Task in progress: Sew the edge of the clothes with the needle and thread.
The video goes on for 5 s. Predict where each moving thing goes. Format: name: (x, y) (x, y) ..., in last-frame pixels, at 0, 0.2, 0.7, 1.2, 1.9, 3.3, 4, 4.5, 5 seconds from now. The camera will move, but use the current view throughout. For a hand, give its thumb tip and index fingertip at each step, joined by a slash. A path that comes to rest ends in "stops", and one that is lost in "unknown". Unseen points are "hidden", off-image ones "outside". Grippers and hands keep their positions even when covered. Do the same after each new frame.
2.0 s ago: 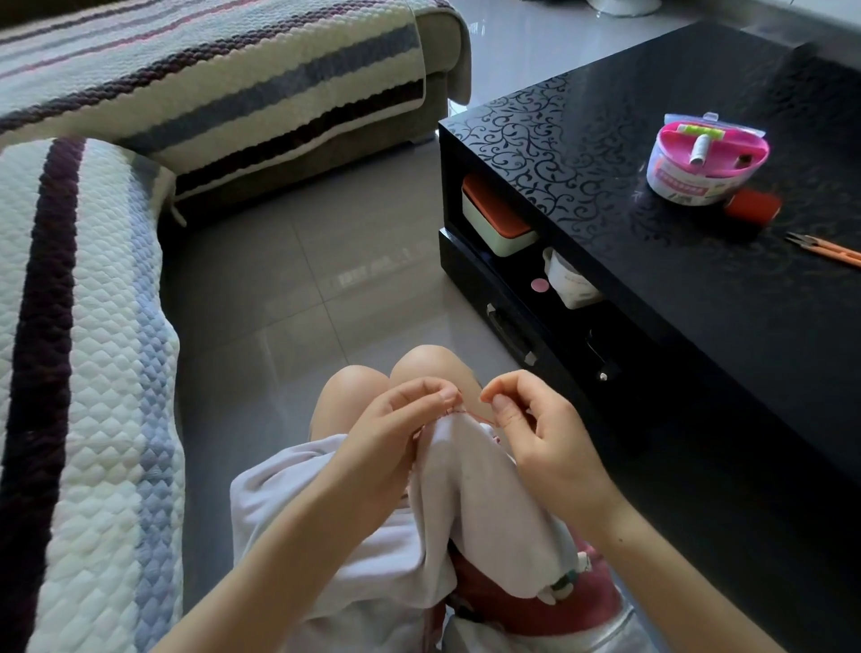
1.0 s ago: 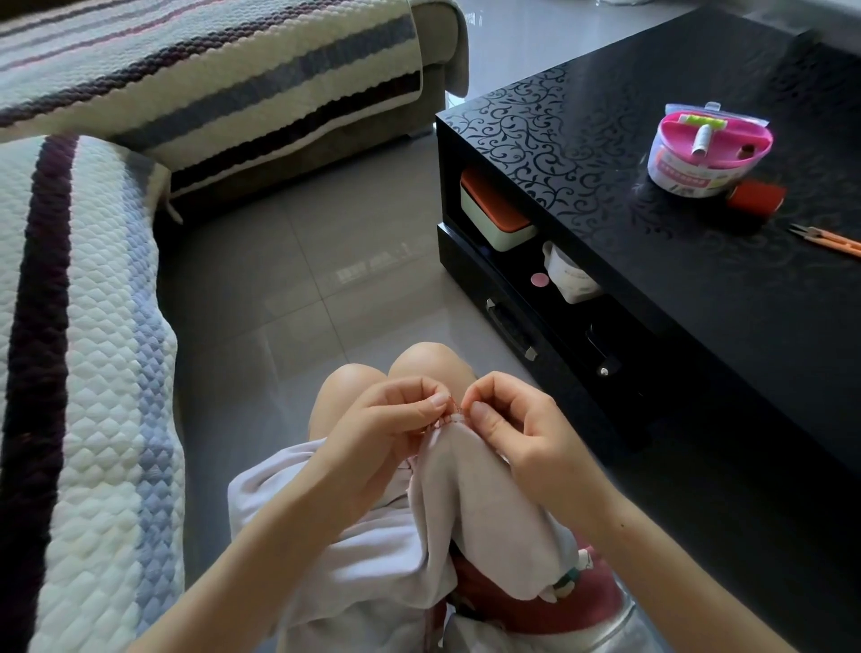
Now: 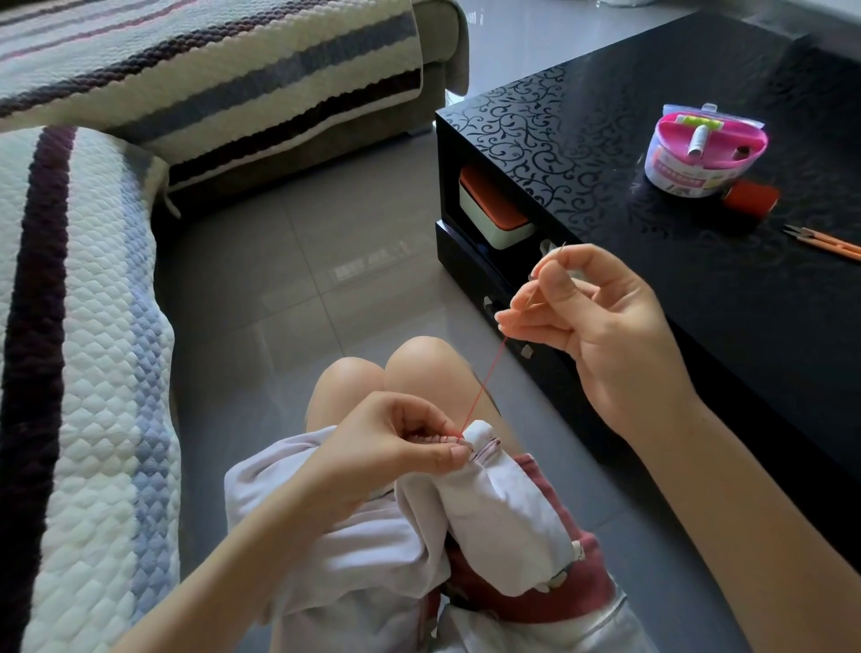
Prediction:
white and red garment: (430, 536) (431, 536) (428, 539) (425, 538) (424, 531) (427, 515) (430, 514) (430, 520) (434, 534)
sewing needle with red thread: (549, 263) (551, 259) (539, 313) (444, 448) (505, 418) (480, 422) (480, 411) (474, 403) (499, 410)
left hand: (470, 458)/(461, 450) (476, 469)/(466, 463) (466, 486)/(467, 484) (445, 479)/(449, 468) (475, 463)/(472, 460) (474, 430)/(478, 439) (482, 411)/(487, 417) (490, 406)/(487, 414) (471, 414)/(475, 424)
right hand: (549, 270)/(536, 280) (546, 260)/(537, 275) (538, 311)/(533, 327) (444, 455)/(439, 453) (507, 421)/(503, 430) (495, 419)/(479, 421) (489, 419)/(479, 427) (476, 410)/(470, 404) (509, 391)/(501, 400)

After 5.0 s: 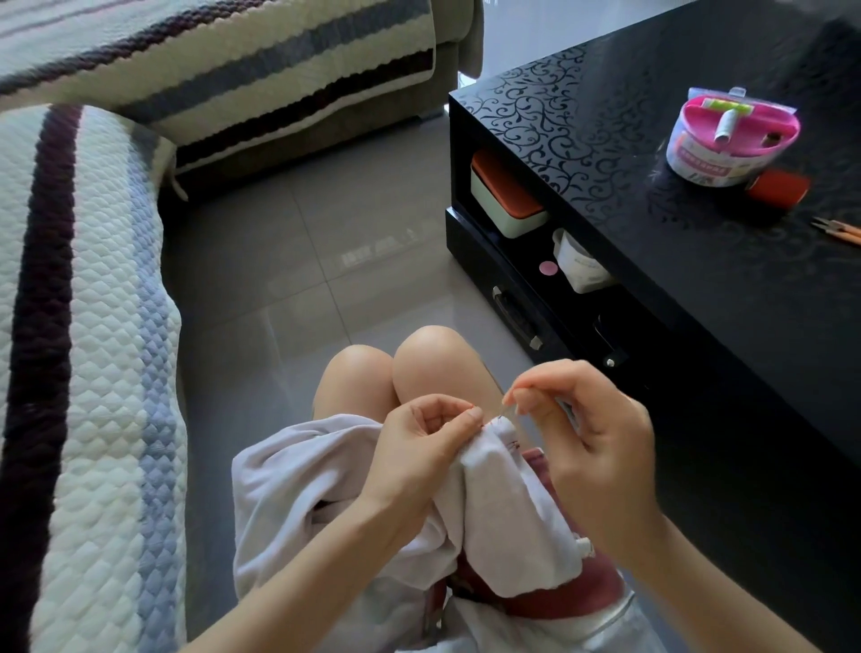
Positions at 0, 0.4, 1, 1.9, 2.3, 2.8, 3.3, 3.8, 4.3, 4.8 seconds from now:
white and red garment: (441, 528) (443, 517) (447, 508) (450, 509) (453, 510) (446, 517) (440, 537) (443, 539) stops
sewing needle with red thread: (513, 404) (500, 389) (483, 405) (481, 400) (490, 405) (554, 342) (587, 253) (609, 264) (530, 303) (498, 379)
left hand: (481, 406)/(485, 417) (487, 382)/(489, 393) (478, 388)/(480, 401) (479, 399)/(480, 405) (489, 404)/(485, 412) (490, 398)/(492, 417) (496, 450)/(479, 450) (479, 453)/(449, 456) (455, 366)/(437, 396) (493, 395)/(496, 438)
right hand: (524, 385)/(514, 394) (509, 385)/(498, 383) (496, 409)/(480, 409) (495, 409)/(480, 413) (493, 406)/(484, 385) (560, 338)/(534, 346) (582, 271)/(559, 279) (601, 272)/(585, 281) (536, 299)/(514, 307) (507, 369)/(482, 378)

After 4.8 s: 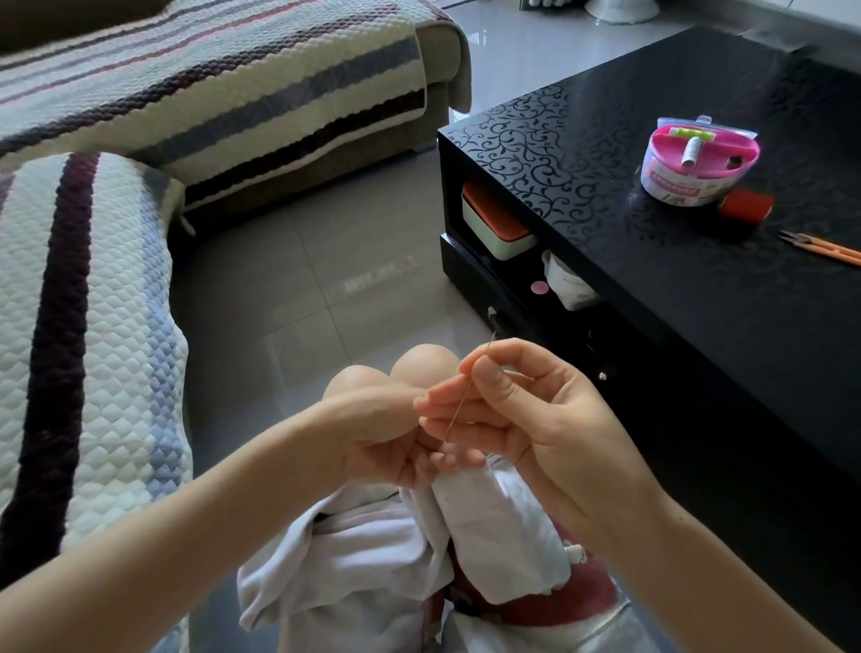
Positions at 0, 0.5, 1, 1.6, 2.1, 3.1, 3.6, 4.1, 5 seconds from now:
white and red garment: (433, 545) (432, 537) (415, 516) (400, 513) (402, 512) (403, 514) (399, 512) (393, 510) (385, 526)
sewing needle with red thread: (470, 382) (482, 437) (446, 429) (437, 427) (441, 429) (449, 437) (440, 435) (435, 428) (485, 396)
left hand: (478, 404)/(479, 442) (439, 436)/(425, 453) (432, 426)/(440, 433) (420, 426)/(427, 431) (424, 432)/(424, 441) (430, 445)/(425, 454) (432, 441)/(430, 449) (441, 448)/(445, 443) (441, 448)/(436, 452)
right hand: (476, 373)/(456, 382) (481, 408)/(474, 415) (454, 414)/(442, 403) (443, 421)/(439, 429) (458, 419)/(442, 435) (460, 426)/(438, 441) (443, 427)/(429, 443) (434, 422)/(413, 437) (476, 412)/(467, 399)

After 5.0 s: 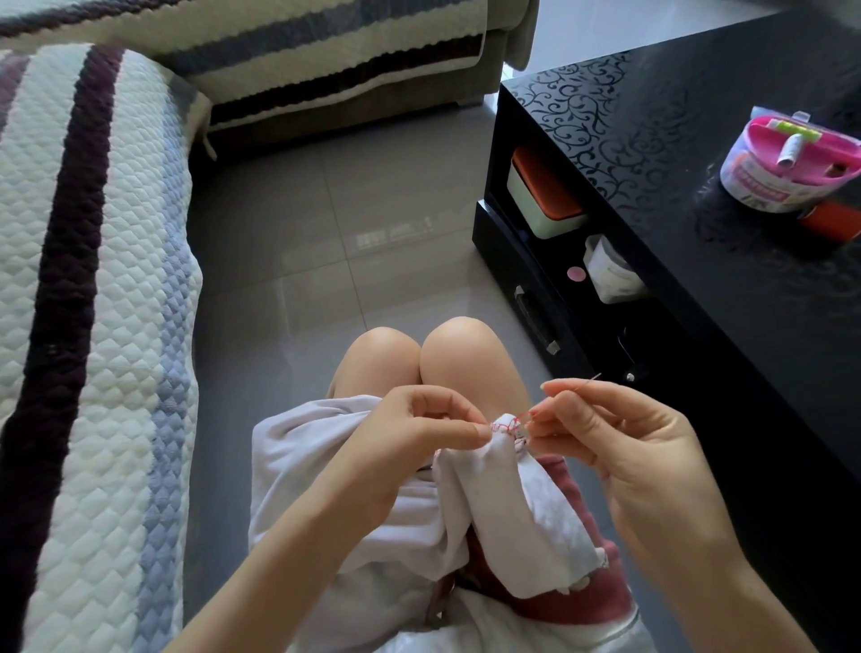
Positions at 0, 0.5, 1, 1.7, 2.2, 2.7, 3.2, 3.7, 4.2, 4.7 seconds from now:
sewing needle with red thread: (568, 396) (560, 397) (549, 422) (560, 418) (568, 420) (563, 418) (555, 418) (519, 444) (517, 462) (512, 442)
left hand: (496, 440)/(490, 443) (532, 407)/(515, 409) (517, 431)/(508, 434) (525, 430)/(508, 423) (472, 440)/(499, 433) (518, 448)/(485, 443) (523, 455)/(509, 466) (509, 446)/(499, 457) (503, 441)/(502, 456) (507, 430)/(496, 452)
right hand: (561, 413)/(539, 393) (561, 412)/(530, 393) (554, 429)/(539, 421) (562, 410)/(540, 423) (569, 414)/(550, 429) (557, 410)/(543, 428) (549, 411)/(537, 428) (504, 471)/(505, 466) (503, 484)/(518, 499) (501, 448)/(505, 468)

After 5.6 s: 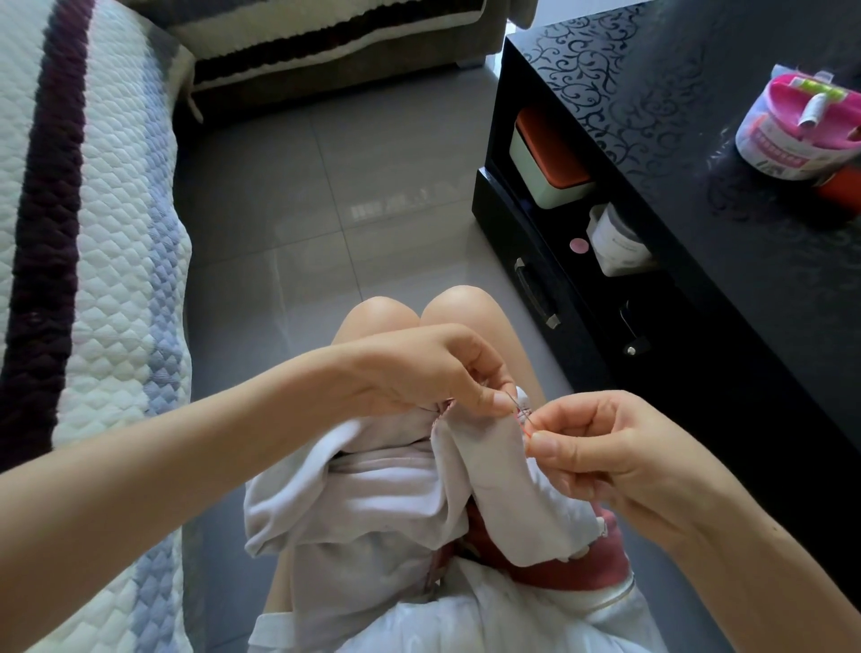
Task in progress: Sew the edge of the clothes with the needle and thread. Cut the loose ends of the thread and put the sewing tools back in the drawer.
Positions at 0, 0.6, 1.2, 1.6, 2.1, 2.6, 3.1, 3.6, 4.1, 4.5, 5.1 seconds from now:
white and red garment: (444, 498) (445, 498) (449, 500) (498, 514) (638, 467) (687, 392) (652, 394) (598, 391) (622, 372) (621, 364) (612, 370)
sewing needle with red thread: (527, 425) (538, 416) (550, 412) (625, 340) (766, 233) (771, 174) (703, 111) (659, 103) (689, 92) (685, 90) (657, 130)
orange thread snips: outside outside outside outside outside outside (765, 277) (691, 302) (669, 286) (652, 283) (647, 286)
left hand: (514, 420)/(504, 413) (503, 395)/(500, 413) (514, 396)/(502, 411) (634, 320)/(650, 333) (780, 222)/(796, 245) (783, 170)/(801, 189) (717, 111)/(743, 125) (668, 105)/(694, 119) (693, 98)/(723, 109) (687, 95)/(716, 111) (655, 134)/(680, 148)
right hand: (515, 464)/(519, 461) (522, 439)/(523, 439) (543, 429)/(541, 437) (619, 354)/(594, 362) outside outside (766, 260)/(726, 259) (653, 281)/(616, 278) (671, 266)/(623, 275) (644, 267)/(602, 283) (643, 277)/(618, 286)

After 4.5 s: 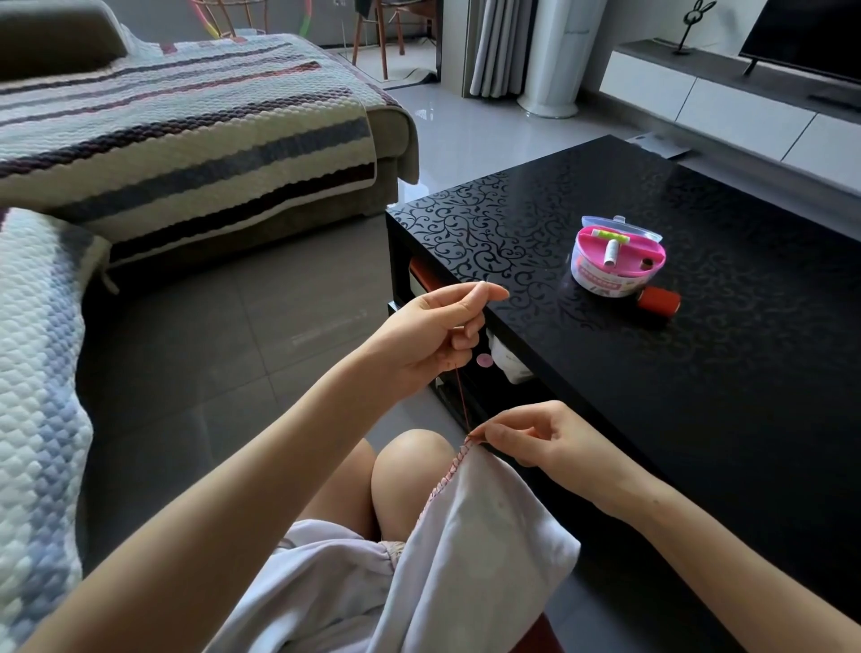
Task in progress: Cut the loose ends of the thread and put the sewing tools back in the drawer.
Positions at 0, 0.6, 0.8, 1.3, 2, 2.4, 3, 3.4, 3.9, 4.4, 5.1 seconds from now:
white and red garment: (430, 568) (433, 568) (432, 567) (447, 565) (440, 526) (430, 516) (451, 508) (451, 508) (451, 508) hidden hidden
sewing needle with red thread: (483, 288) (477, 312) (474, 325) (435, 361) (439, 340) (434, 341) (438, 343) (477, 308) (595, 254) (708, 190) (627, 230)
orange thread snips: (500, 434) (498, 436) (498, 434) (499, 418) (502, 408) (506, 409) (549, 364) (558, 345) (618, 286) (737, 205) (647, 237)
left hand: (486, 290)/(507, 301) (477, 313)/(495, 323) (474, 327)/(492, 336) (429, 365)/(445, 359) (440, 344)/(460, 345) (436, 344)/(457, 345) (438, 345)/(458, 347) (486, 310)/(501, 311) (600, 256)/(620, 252) (609, 256)/(614, 253) (614, 229)/(607, 229)
right hand: (484, 428)/(464, 438) (490, 432)/(474, 442) (495, 428)/(480, 440) (505, 411)/(480, 423) (493, 390)/(455, 419) (503, 398)/(461, 415) (547, 348)/(497, 359) (511, 346)/(505, 339) (577, 288)/(569, 294) (706, 207)/(701, 204) (642, 237)/(637, 238)

